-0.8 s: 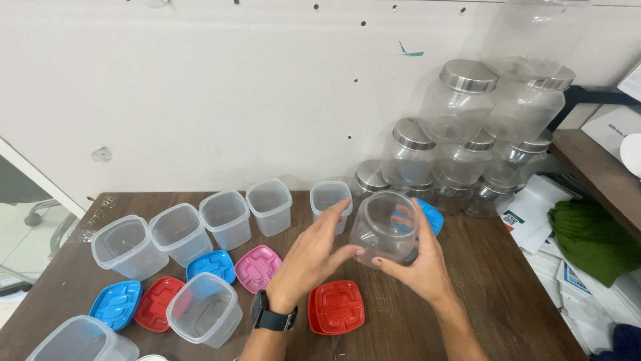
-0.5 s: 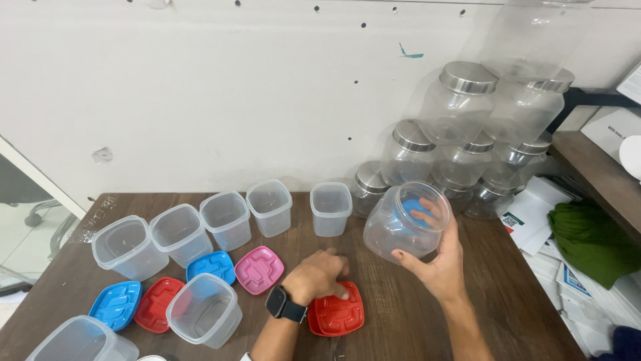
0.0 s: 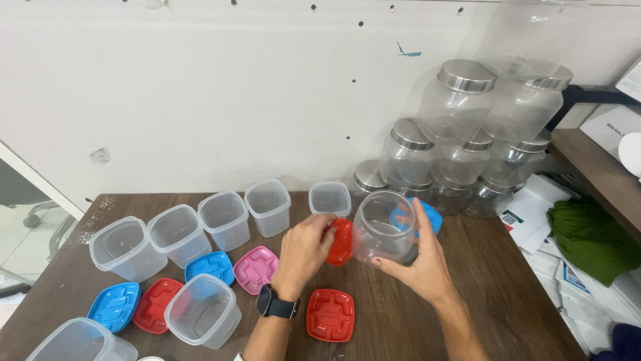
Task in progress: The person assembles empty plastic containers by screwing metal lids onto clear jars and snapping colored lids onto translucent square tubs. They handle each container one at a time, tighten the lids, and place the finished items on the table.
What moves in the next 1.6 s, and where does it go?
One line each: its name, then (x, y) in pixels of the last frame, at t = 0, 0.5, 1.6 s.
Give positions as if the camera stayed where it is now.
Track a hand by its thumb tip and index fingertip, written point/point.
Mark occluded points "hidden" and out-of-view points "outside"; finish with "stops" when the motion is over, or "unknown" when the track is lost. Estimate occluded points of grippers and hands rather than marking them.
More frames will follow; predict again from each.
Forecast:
red plastic lid: (339, 242) (359, 218) (352, 235)
left hand: (332, 229)/(333, 219) (357, 250)/(354, 223) (363, 266)/(354, 205)
right hand: (374, 262)/(417, 197) (370, 270)/(402, 202) (379, 271)/(392, 218)

